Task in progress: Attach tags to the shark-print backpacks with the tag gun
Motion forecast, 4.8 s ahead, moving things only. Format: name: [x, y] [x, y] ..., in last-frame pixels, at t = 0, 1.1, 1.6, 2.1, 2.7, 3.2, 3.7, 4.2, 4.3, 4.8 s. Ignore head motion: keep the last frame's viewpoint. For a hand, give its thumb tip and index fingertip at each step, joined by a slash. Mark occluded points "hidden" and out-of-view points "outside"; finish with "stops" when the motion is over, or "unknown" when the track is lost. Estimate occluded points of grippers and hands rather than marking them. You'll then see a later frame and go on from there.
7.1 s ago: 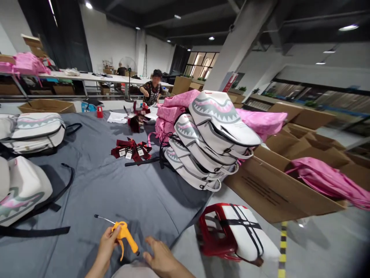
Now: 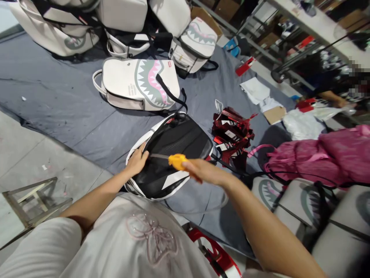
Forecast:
orange gun tool with metal nozzle: [178, 161] [225, 206] [218, 210] [174, 209] [174, 194] [175, 198] [178, 204] [161, 216] [158, 216] [162, 214]
white shark-print backpack with black back: [171, 156] [173, 159] [174, 156] [173, 154] [176, 152] [177, 153] [182, 151] [185, 152] [180, 154] [176, 154]
left hand: [146, 152]/[144, 147] [162, 170]/[163, 171] [167, 168]/[169, 175] [135, 152]/[139, 152] [151, 150]/[154, 153] [152, 147]/[158, 154] [154, 145]/[159, 156] [159, 150]/[161, 158] [159, 155]/[161, 160] [161, 186]/[179, 179]
right hand: [182, 159]/[186, 172] [228, 213]/[228, 228] [216, 218]/[210, 228] [169, 215]/[172, 219] [172, 199]/[172, 201] [174, 203]/[172, 203] [177, 209]/[172, 209] [158, 223]/[156, 225] [158, 222]/[156, 224] [162, 220]/[158, 220]

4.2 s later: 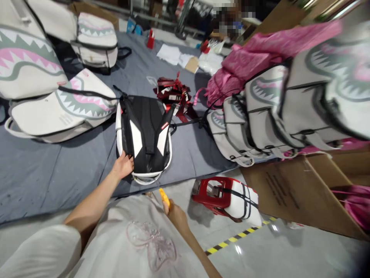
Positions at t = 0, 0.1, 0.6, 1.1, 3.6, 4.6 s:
orange gun tool with metal nozzle: [164, 197] [163, 199] [164, 195] [182, 186] [189, 177] [165, 177]
white shark-print backpack with black back: [145, 137] [143, 141] [143, 143] [170, 137] [158, 147] [175, 146]
left hand: [125, 150]/[131, 155] [128, 154]/[132, 157] [150, 175]/[157, 159] [178, 146]/[173, 127] [154, 128]/[146, 137] [175, 134]/[164, 139]
right hand: [164, 203]/[166, 206] [164, 203]/[165, 205] [166, 199]/[165, 202] [182, 196]/[177, 190] [187, 177]/[189, 182] [170, 171]/[164, 183]

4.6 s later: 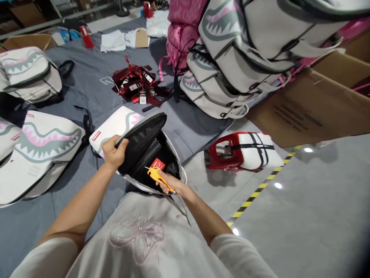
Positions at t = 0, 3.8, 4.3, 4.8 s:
orange gun tool with metal nozzle: [156, 175] hidden hidden [148, 157]
white shark-print backpack with black back: [136, 148] [175, 91] [172, 104] [172, 104]
white shark-print backpack with black back: [38, 154] [38, 154] [39, 158] [55, 153]
left hand: [126, 137]/[121, 148] [162, 112]/[148, 109] [57, 177]/[44, 170] [26, 167]/[31, 172]

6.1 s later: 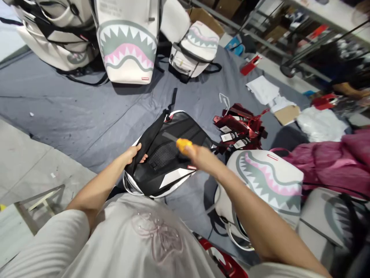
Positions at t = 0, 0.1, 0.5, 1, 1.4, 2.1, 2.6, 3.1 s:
orange gun tool with metal nozzle: [184, 145] [178, 157] [199, 169] [209, 162] [209, 190] [182, 201] [167, 207] [167, 206]
white shark-print backpack with black back: hidden hidden [169, 154] [170, 157] [171, 160] [178, 162] [174, 158] [174, 156]
right hand: [180, 154]/[181, 160] [179, 154]/[182, 161] [199, 172]/[201, 186] [201, 172]/[201, 185] [220, 180]/[222, 191] unknown

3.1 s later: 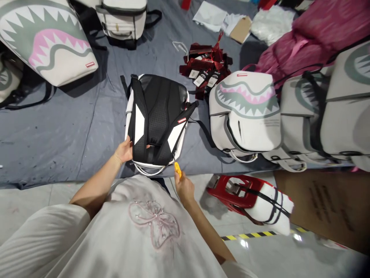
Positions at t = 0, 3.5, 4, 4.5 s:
orange gun tool with metal nozzle: [177, 168] [154, 164] [187, 141] [170, 163]
white shark-print backpack with black back: [157, 122] [154, 131] [148, 128] [148, 127]
left hand: [128, 135]/[142, 139] [170, 132]/[168, 130] [153, 117]/[149, 121] [156, 118]/[151, 123]
right hand: [177, 174]/[180, 175] [157, 172]/[160, 172] [184, 145]/[188, 149] [176, 157]/[167, 165]

